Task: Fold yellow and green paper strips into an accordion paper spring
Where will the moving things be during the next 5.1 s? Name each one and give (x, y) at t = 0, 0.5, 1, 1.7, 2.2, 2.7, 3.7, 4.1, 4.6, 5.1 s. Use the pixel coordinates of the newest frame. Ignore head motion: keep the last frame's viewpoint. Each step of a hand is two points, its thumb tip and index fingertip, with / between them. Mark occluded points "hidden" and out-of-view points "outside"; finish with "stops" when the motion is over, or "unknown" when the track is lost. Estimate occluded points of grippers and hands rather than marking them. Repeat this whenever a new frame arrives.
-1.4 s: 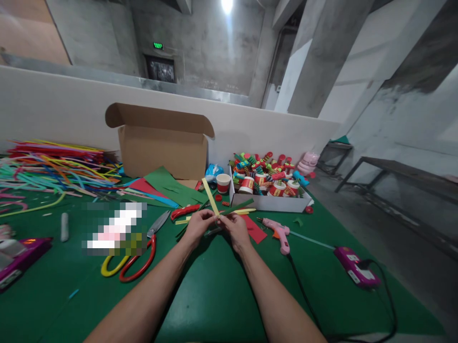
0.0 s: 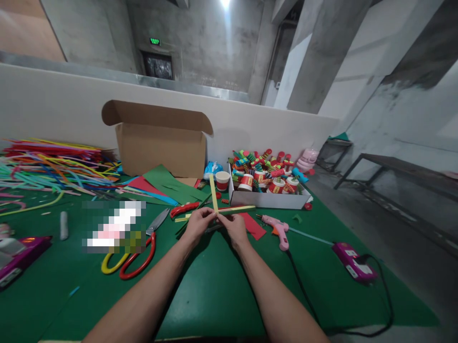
left hand: (221, 213)/(218, 216) (220, 211)/(217, 214) (221, 212)/(217, 214) (221, 215)/(218, 214) (220, 211)/(216, 210) (220, 212)/(214, 217) (219, 212)/(212, 215) (219, 209)/(216, 212) (216, 205)/(216, 214) (220, 209)/(219, 213)

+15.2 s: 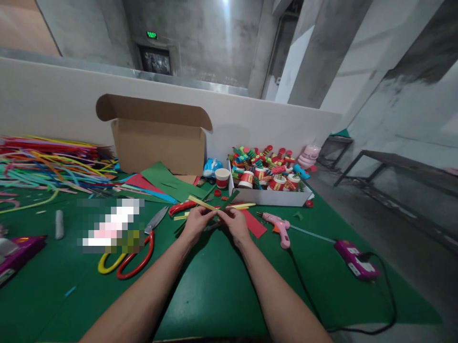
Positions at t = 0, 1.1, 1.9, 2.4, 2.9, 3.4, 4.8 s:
left hand: (222, 212)/(218, 212) (218, 206)/(216, 209) (214, 209)/(216, 209) (223, 215)/(223, 202) (221, 213)/(220, 203) (216, 208)/(216, 202) (215, 205)/(218, 206)
right hand: (218, 210)/(220, 212) (219, 210)/(220, 205) (221, 210)/(220, 204) (219, 211)/(221, 207) (221, 209)/(220, 207) (227, 202)/(223, 204) (221, 211)/(220, 206)

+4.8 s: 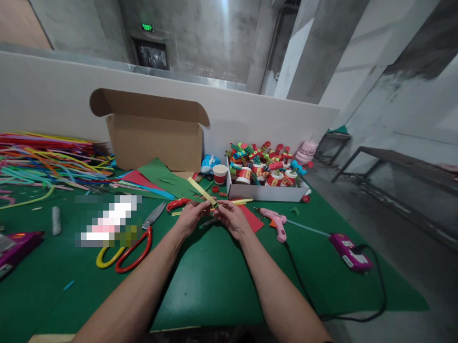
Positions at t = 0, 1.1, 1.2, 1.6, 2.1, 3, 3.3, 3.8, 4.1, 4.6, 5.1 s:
yellow and green paper strip spring: (214, 203) (217, 207) (217, 207) (215, 211) (214, 214) (219, 205) stops
left hand: (212, 200)/(216, 201) (216, 206)/(216, 200) (216, 204)/(215, 205) (218, 207)/(214, 208) (218, 209)/(213, 210) (221, 210)/(220, 210) (217, 207)/(213, 206) (215, 207)/(214, 204) (216, 209)/(215, 206) (218, 210)/(217, 205) (222, 212)/(218, 204)

